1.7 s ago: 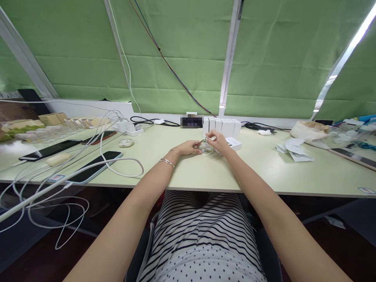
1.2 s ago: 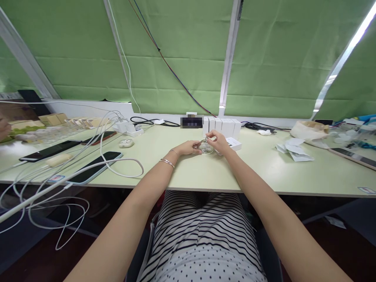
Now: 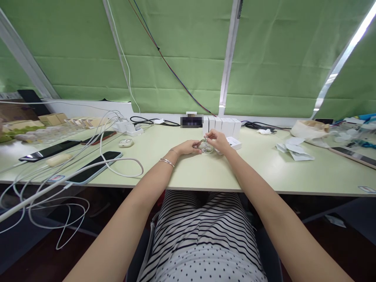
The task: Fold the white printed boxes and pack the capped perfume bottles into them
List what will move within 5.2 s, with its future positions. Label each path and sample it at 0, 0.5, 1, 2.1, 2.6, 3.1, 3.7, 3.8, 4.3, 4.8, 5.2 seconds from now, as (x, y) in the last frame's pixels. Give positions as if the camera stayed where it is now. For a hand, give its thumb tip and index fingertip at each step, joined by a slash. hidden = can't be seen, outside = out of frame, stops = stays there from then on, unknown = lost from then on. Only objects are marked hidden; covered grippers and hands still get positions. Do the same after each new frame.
white printed perfume box: (233, 143) (233, 143) (233, 143) (233, 143) (233, 143) (233, 143) (216, 144) (215, 143) (212, 143) (219, 131) (219, 132)
round glass perfume bottle: (206, 146) (206, 147) (206, 147) (208, 145) (205, 143) (204, 144) (199, 143) (200, 144) (197, 148) (198, 151) (199, 136)
silver perfume cap: hidden hidden hidden hidden (206, 135) (205, 136) (196, 133) (197, 135) (195, 139) (196, 141) (192, 129)
left hand: (202, 153)/(199, 150) (202, 152)/(197, 150) (202, 153)/(197, 150) (209, 139)/(210, 132) (206, 151)/(206, 130) (206, 150)/(207, 132) (202, 148)/(198, 130) (202, 150)/(198, 132) (200, 150)/(197, 138) (200, 150)/(199, 139) (199, 137)/(196, 125)
right hand: (208, 140)/(207, 138) (208, 140)/(206, 137) (208, 140)/(205, 135) (216, 135)/(211, 131) (208, 148)/(204, 130) (207, 147)/(204, 133) (222, 138)/(224, 136) (221, 138)/(222, 137) (211, 150)/(215, 138) (220, 136)/(223, 134) (221, 137)/(221, 130)

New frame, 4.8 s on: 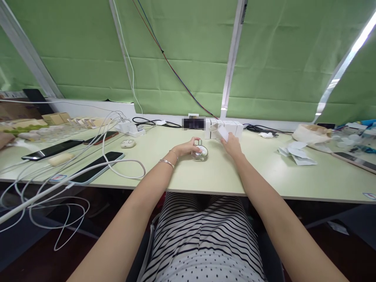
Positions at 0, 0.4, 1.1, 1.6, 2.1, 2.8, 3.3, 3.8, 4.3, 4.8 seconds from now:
white printed perfume box: (222, 133) (221, 134) (213, 140) (215, 143) (217, 140) (213, 137) (209, 145) stops
round glass perfume bottle: (200, 153) (201, 138) (195, 133) (200, 134) (206, 138) hidden hidden hidden hidden hidden
silver perfume cap: (198, 143) (195, 131) (186, 126) (193, 128) (199, 137) hidden hidden hidden hidden hidden
left hand: (202, 152)/(201, 141) (202, 139)/(199, 127) (196, 133)/(186, 121) (204, 138)/(195, 122) (207, 144)/(201, 133) (210, 139)/(213, 137) (206, 135)/(207, 129) (205, 136)/(205, 132) (205, 137)/(206, 134) (205, 137)/(199, 125)
right hand: (222, 139)/(225, 136) (223, 140)/(224, 133) (218, 146)/(213, 138) (220, 147)/(214, 141) (215, 146)/(216, 139) (211, 144)/(210, 136) (209, 142)/(208, 139) (208, 143)/(213, 135) (210, 140)/(218, 134) (211, 141)/(218, 136)

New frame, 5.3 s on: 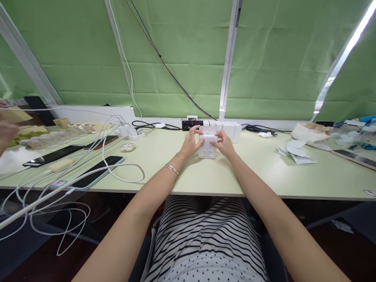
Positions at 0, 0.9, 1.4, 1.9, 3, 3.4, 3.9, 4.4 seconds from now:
left hand: (204, 139)/(200, 127) (202, 134)/(203, 133) (202, 134)/(204, 133) (201, 134)/(203, 135) (201, 135)/(203, 135) (200, 136)/(202, 137) (201, 137)/(203, 135) (205, 151)/(203, 132)
right hand: (210, 141)/(216, 137) (215, 133)/(218, 138) (215, 134)/(218, 138) (215, 134)/(218, 138) (216, 136)/(217, 135) (216, 136)/(216, 137) (215, 136)/(215, 137) (213, 147)/(214, 134)

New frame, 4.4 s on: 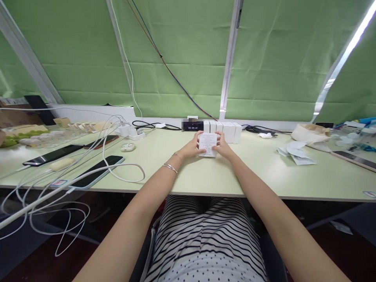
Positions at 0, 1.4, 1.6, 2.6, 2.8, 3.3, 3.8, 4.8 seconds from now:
white printed perfume box: (207, 145) hidden (181, 138) (188, 144) (191, 143) (173, 137) (189, 131) (175, 127)
row of white boxes: (223, 131) (223, 131) (223, 131) (223, 131) (223, 131) (223, 131) (213, 130) (195, 127)
right hand: (213, 148)/(215, 134) (205, 143)/(202, 134) (203, 132)/(205, 121) (189, 154)/(187, 138) (190, 151)/(194, 138) (231, 119)/(239, 115) unknown

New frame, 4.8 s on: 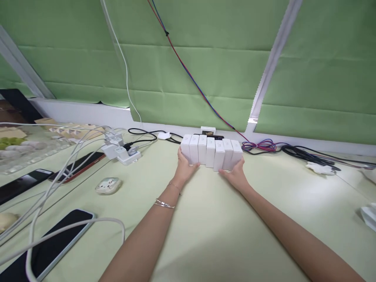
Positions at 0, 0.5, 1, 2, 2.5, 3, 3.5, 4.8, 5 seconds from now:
white printed perfume box: (186, 148) (195, 145) (193, 147) (234, 196) (243, 204) (242, 215) (260, 206) (251, 216) (251, 212)
left hand: (199, 163)/(180, 146) (198, 160)/(184, 150) (194, 159)/(186, 154) (224, 214)/(220, 185) (233, 215)/(223, 178) (232, 218)/(221, 185) (248, 242)/(246, 200) (229, 205)/(226, 192) (225, 201)/(224, 189)
right hand: (218, 167)/(239, 153) (222, 164)/(240, 150) (225, 164)/(240, 152) (217, 208)/(220, 176) (233, 220)/(234, 179) (237, 221)/(236, 185) (241, 215)/(238, 191) (237, 220)/(239, 189) (238, 219)/(241, 188)

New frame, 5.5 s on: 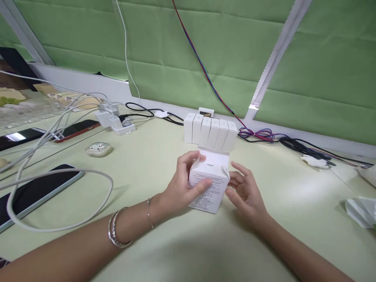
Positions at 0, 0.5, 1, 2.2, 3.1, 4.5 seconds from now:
white printed perfume box: (209, 185) (220, 185) (217, 185) (252, 177) (260, 183) (260, 183)
round glass perfume bottle: hidden hidden hidden (214, 175) (209, 198) (210, 181)
silver perfume cap: hidden hidden hidden (197, 176) (193, 157) hidden
left hand: (209, 183)/(202, 155) (213, 191)/(222, 186) (211, 189)/(213, 186) (200, 180)/(202, 174) (203, 165)/(199, 163) (177, 203)/(174, 205)
right hand: (228, 192)/(231, 166) (226, 203)/(241, 188) (216, 200)/(216, 170) (265, 190)/(257, 170) (207, 206)/(210, 200) (209, 186)/(210, 175)

